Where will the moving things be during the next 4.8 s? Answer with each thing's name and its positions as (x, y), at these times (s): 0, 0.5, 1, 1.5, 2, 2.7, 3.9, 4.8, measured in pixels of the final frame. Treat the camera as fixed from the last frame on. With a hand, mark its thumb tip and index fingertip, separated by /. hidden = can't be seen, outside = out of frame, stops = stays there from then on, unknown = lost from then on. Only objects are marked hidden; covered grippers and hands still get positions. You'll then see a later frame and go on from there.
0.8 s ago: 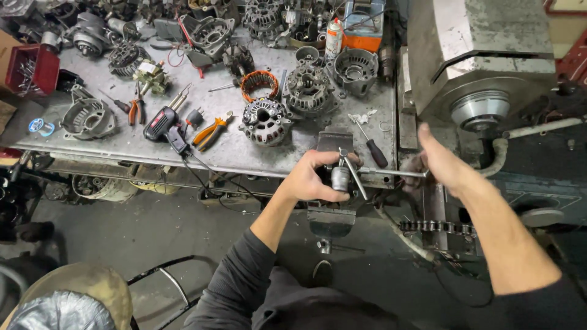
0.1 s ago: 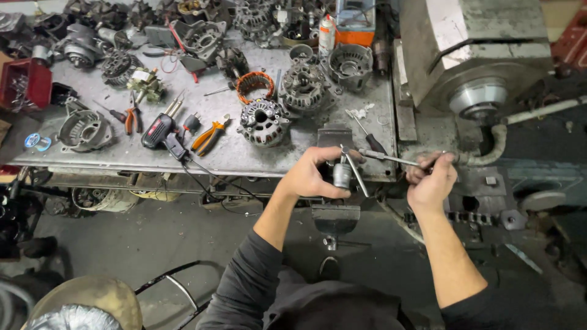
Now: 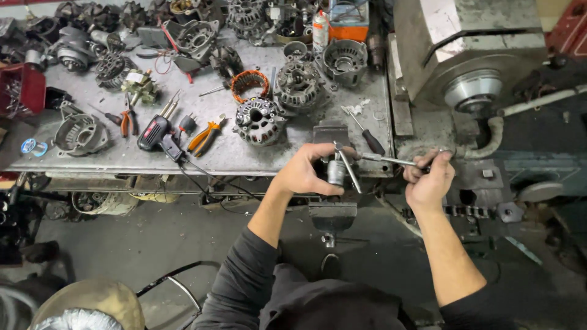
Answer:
long T-handle socket wrench: (394, 160) (386, 165) (383, 164) (388, 162) (388, 157) (388, 160) (384, 167) (388, 170)
right hand: (451, 154)/(425, 165) (443, 159)/(419, 168) (443, 150)/(417, 163) (429, 143)/(419, 154) (427, 148)/(409, 146) (398, 171)/(412, 139) (400, 165)/(408, 176) (440, 170)/(408, 167)

